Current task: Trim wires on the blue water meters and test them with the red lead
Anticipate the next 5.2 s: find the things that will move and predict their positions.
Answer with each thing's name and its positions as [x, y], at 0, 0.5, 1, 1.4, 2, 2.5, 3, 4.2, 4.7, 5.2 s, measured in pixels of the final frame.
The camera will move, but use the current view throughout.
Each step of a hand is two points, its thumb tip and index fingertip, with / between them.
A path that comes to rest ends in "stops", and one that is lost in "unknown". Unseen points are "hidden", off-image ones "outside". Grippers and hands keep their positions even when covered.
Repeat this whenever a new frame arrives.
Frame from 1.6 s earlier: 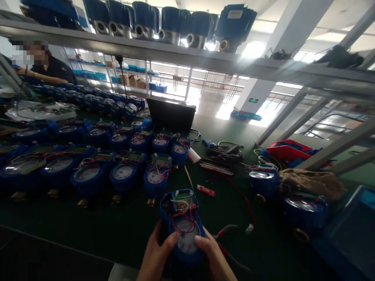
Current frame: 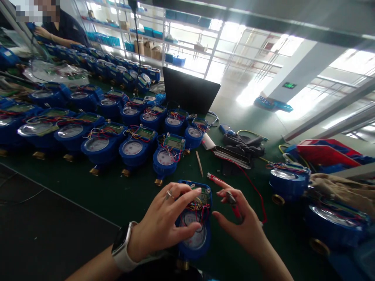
red-handled cutting pliers: [231, 199] [216, 194] [216, 196] [236, 198] [239, 200] [234, 202] [231, 197] [213, 261] [235, 224] [228, 223]
left hand: [196, 218]/[201, 195] [176, 216]/[180, 219] [178, 223]/[183, 226] [182, 205]/[186, 198] [183, 198]/[184, 199] [179, 205]/[180, 208] [180, 231]/[183, 235] [184, 232]/[188, 238] [171, 224]/[175, 234] [177, 205]/[181, 192]
right hand: [215, 210]/[220, 196] [207, 212]/[207, 190] [207, 207]/[211, 193] [208, 206]/[222, 194] [208, 205]/[223, 193] [206, 207]/[219, 195] [206, 208]/[217, 193] outside/[204, 270] [235, 238]/[229, 218] [260, 214]/[267, 222]

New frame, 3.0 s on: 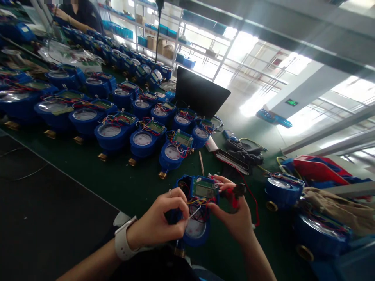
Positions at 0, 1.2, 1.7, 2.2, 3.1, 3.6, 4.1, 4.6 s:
red test lead with white plug: [254, 198] [254, 198] [254, 198] [255, 197] [241, 172] [235, 168] [235, 167] [229, 165]
red-handled cutting pliers: [234, 194] [213, 247] [232, 221] [225, 220] stops
left hand: [185, 219]/[188, 222] [188, 220]/[191, 225] [177, 211]/[182, 220] [184, 195]/[189, 183] [201, 201]/[204, 181] stops
right hand: [209, 202]/[220, 190] [216, 265]/[203, 256] [230, 234]/[225, 216] [254, 216]/[259, 225] [225, 200]/[222, 196] [223, 199]/[220, 196] [222, 198]/[219, 194] [220, 195]/[216, 194]

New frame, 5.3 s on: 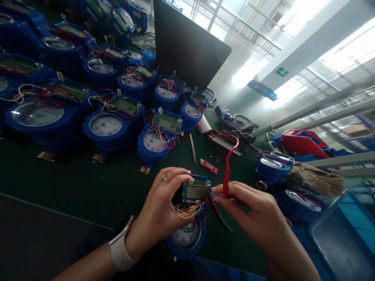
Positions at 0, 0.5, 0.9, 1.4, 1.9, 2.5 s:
left hand: [195, 204]/[196, 182] [194, 205]/[195, 180] [196, 206]/[190, 164] stops

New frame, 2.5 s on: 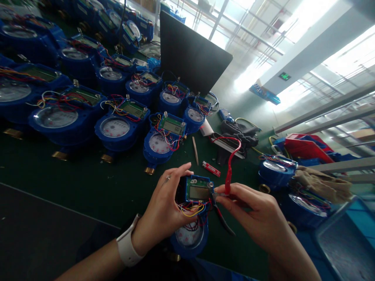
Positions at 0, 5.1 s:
blue water meter: [192, 217] [197, 147]
red test lead with white plug: [231, 157] [249, 180]
left hand: [196, 208]/[192, 164] [178, 279]/[174, 223]

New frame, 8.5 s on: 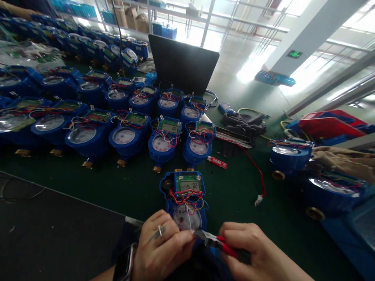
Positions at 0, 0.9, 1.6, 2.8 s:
red test lead with white plug: [258, 169] [261, 164] [229, 152] [212, 150]
red-handled cutting pliers: [221, 245] [222, 207] stops
left hand: [189, 231]/[194, 236] [185, 189]/[197, 178] [198, 207]/[202, 206] [196, 206]/[200, 205]
right hand: [223, 249]/[238, 265] [255, 186]/[258, 190] [216, 191]/[210, 188] [209, 186]/[203, 186]

